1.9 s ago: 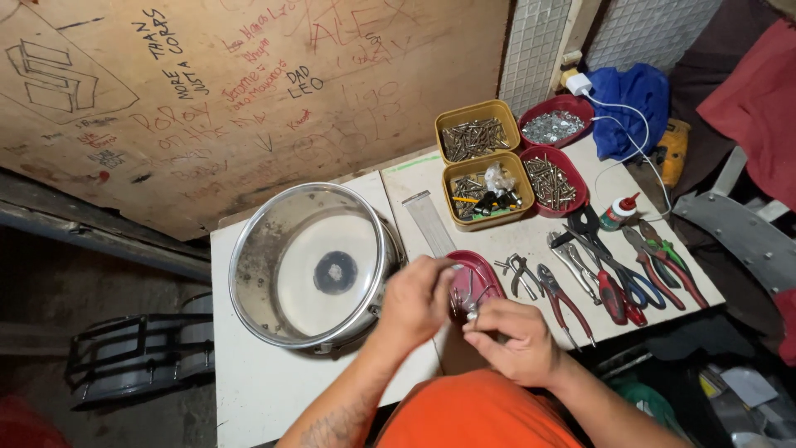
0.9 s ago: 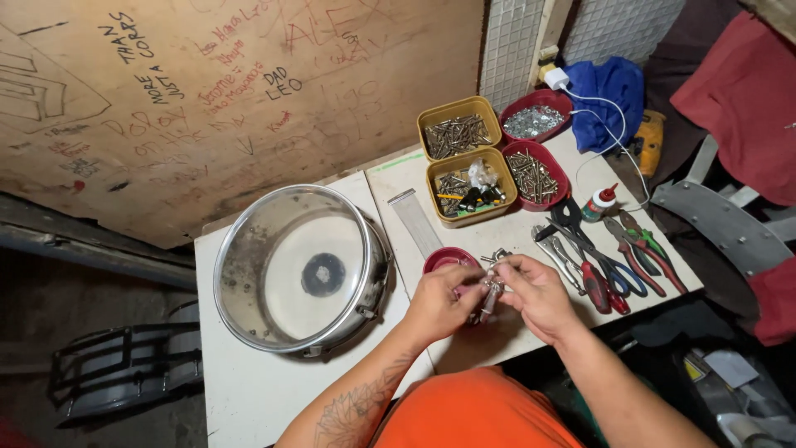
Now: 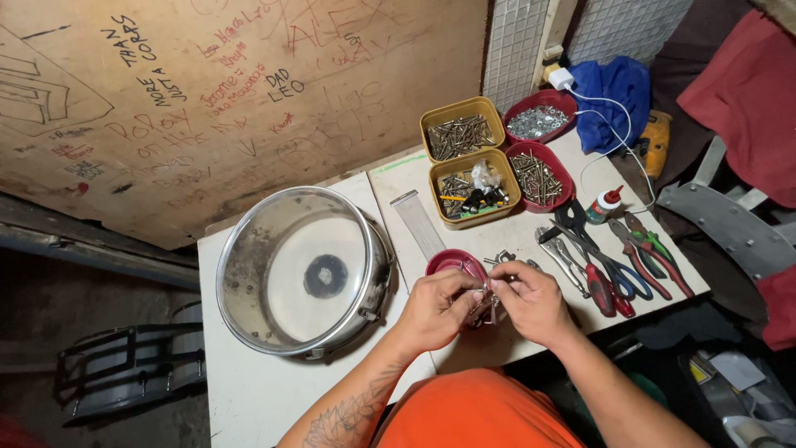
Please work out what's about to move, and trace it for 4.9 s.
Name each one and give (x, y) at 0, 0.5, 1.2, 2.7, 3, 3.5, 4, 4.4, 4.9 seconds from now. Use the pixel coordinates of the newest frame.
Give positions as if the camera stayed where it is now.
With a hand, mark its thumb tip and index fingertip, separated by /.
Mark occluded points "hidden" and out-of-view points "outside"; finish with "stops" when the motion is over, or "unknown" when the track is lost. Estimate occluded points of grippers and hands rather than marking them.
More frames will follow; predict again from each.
chrome drum lug: (493, 302) (487, 303) (494, 293) (522, 291) (522, 292) (519, 297) (512, 301) (501, 296) (488, 290)
left hand: (478, 293)/(482, 293) (472, 291)/(478, 290) (459, 274)/(464, 273) (480, 297)/(484, 282) (482, 297)/(485, 286) (481, 299)/(485, 289) (477, 307)/(485, 294) (469, 301)/(476, 286) (474, 292)/(476, 280)
right hand: (493, 284)/(486, 275) (484, 287)/(478, 284) (485, 287)/(482, 285) (497, 274)/(497, 271) (500, 274)/(500, 275) (507, 276)/(502, 284) (510, 275)/(501, 283) (489, 288)/(481, 291) (488, 291)/(493, 285)

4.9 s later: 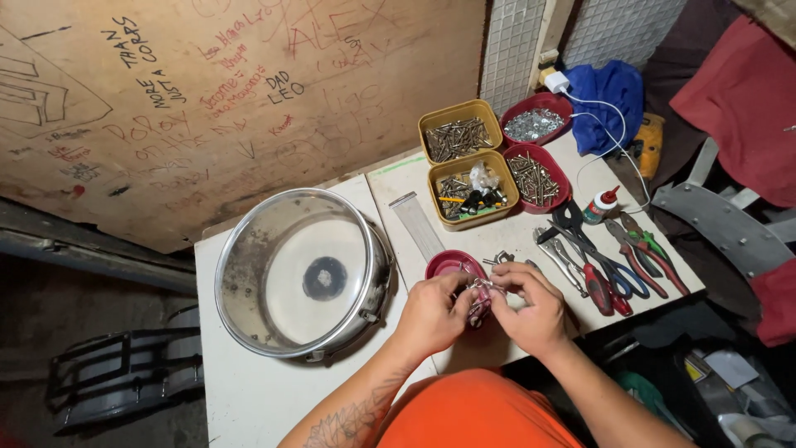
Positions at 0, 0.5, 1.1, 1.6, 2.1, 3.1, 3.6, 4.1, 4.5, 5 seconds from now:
chrome drum lug: (490, 289) (491, 297) (508, 288) (502, 287) (519, 293) (512, 299) (508, 301) (507, 300) (507, 299) (495, 286)
left hand: (476, 291)/(478, 279) (481, 294)/(487, 284) (470, 307)/(463, 293) (492, 299)/(489, 293) (482, 299)/(481, 291) (481, 301)/(481, 295) (483, 308)/(482, 303) (477, 306)/(478, 297) (473, 299)/(475, 291) (483, 304)/(486, 296)
right hand: (490, 289)/(495, 284) (495, 283)/(490, 276) (516, 263)/(515, 260) (499, 278)/(501, 269) (498, 284)/(501, 286) (498, 283)/(498, 294) (495, 282)/(492, 294) (490, 291)/(486, 298) (493, 291)/(485, 289) (492, 298)/(476, 267)

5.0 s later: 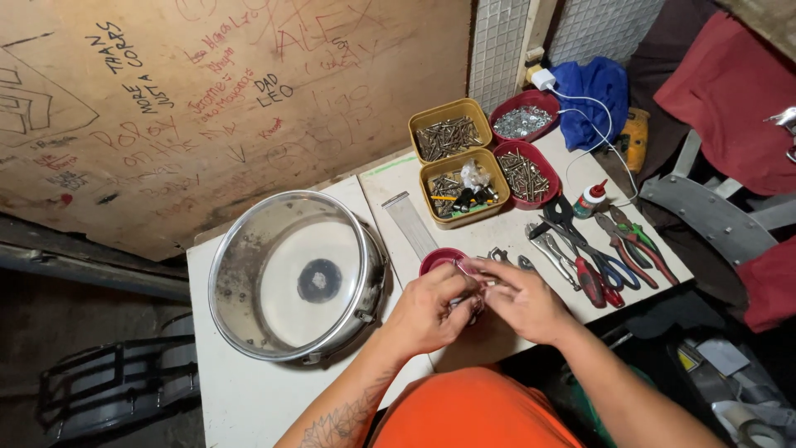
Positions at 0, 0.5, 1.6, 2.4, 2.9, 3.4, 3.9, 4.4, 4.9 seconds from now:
chrome drum lug: (486, 283) (486, 289) (486, 291) (475, 296) (461, 299) (464, 299) (464, 299) hidden hidden
left hand: (474, 301)/(477, 292) (473, 310)/(477, 300) (471, 286)/(474, 287) (464, 278)/(464, 282) (456, 266)/(455, 268) (446, 288)/(443, 276) (462, 312)/(458, 310) (467, 290)/(471, 288) (457, 266)/(470, 280)
right hand: (483, 294)/(466, 264) (484, 269)/(484, 261) (501, 276)/(501, 270) (489, 286)/(487, 277) (474, 298)/(471, 290) (503, 287)/(506, 280) (512, 312)/(513, 303) (487, 285)/(483, 273) (497, 256)/(481, 250)

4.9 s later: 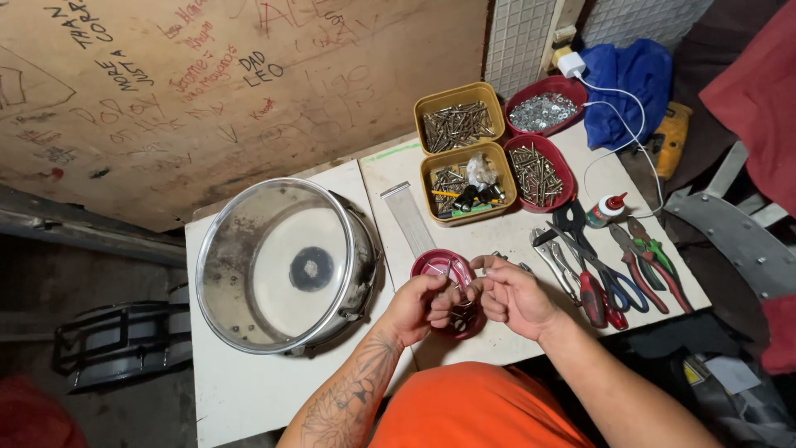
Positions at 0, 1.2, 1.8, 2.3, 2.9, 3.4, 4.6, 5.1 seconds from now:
left hand: (444, 279)/(457, 294) (453, 301)/(457, 291) (434, 278)/(426, 274) (437, 329)/(418, 324) (422, 307)/(416, 291) (433, 299)/(422, 272) (407, 311)/(403, 293) (419, 332)/(420, 303)
right hand: (489, 272)/(473, 262) (505, 353)/(506, 346) (503, 369)/(504, 360) (496, 364)/(498, 354) (497, 356)/(498, 347) (502, 354)/(503, 344) (475, 343)/(466, 334) (438, 323)/(443, 307)

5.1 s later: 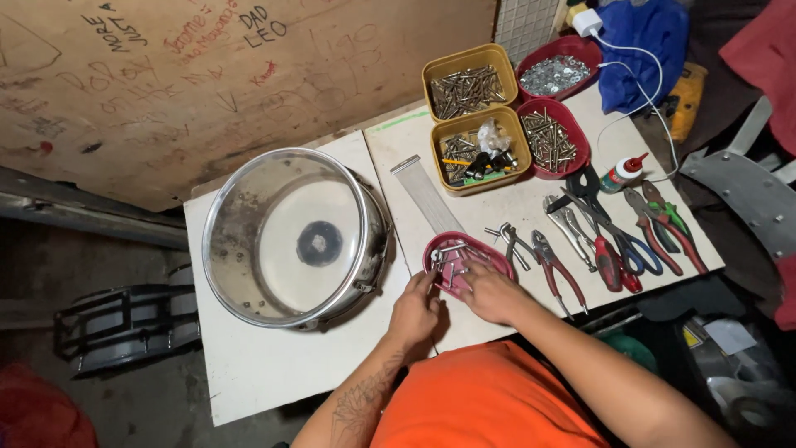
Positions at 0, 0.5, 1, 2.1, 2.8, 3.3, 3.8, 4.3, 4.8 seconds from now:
bunch of metal tension rods: hidden hidden hidden (343, 292) (344, 291) (426, 301) (517, 299) (536, 311) (519, 286)
left hand: (436, 301)/(435, 273) (433, 278)/(430, 267) (438, 265)/(432, 263) (340, 301)/(332, 283) (345, 299)/(338, 273) (423, 303)/(429, 285) (446, 283)/(446, 273) (473, 280)/(476, 274) (510, 308)/(513, 303)
right hand: (456, 291)/(459, 276) (501, 302)/(499, 291) (498, 307)/(493, 300) (499, 312)/(493, 297) (497, 313)/(493, 296) (445, 319)/(439, 288) (514, 311)/(508, 289) (528, 292)/(523, 288) (513, 266)/(505, 267)

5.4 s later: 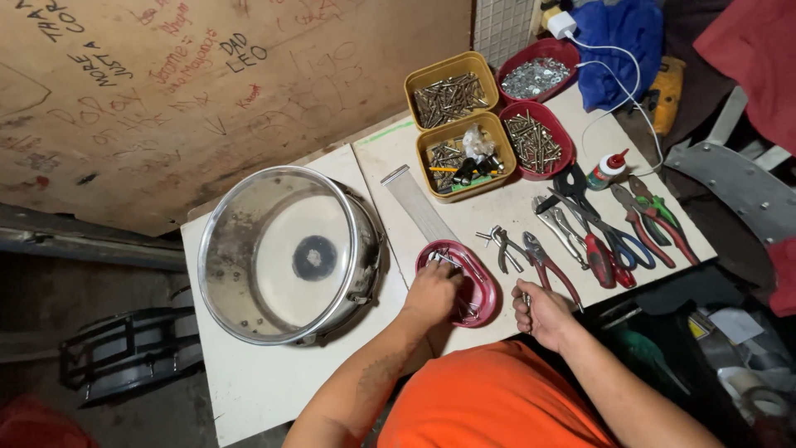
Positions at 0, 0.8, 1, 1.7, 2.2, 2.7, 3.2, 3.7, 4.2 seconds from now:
bunch of metal tension rods: (527, 307) (525, 323) (520, 315) (516, 318) (521, 319) (495, 318) (495, 321) stops
left hand: (454, 286)/(460, 280) (472, 283)/(470, 278) (489, 304)/(477, 313) (446, 266)/(444, 267) (450, 263)/(449, 257) (486, 309)/(485, 300) (470, 309)/(472, 309) (445, 259)/(440, 255) (438, 261)/(436, 256)
right hand: (519, 281)/(514, 294) (515, 290)/(504, 291) (511, 288)/(498, 286) (508, 289)/(500, 300) (513, 290)/(504, 300) (487, 278)/(476, 291) (485, 290)/(480, 302) (497, 295)/(483, 299) (495, 292)/(483, 295)

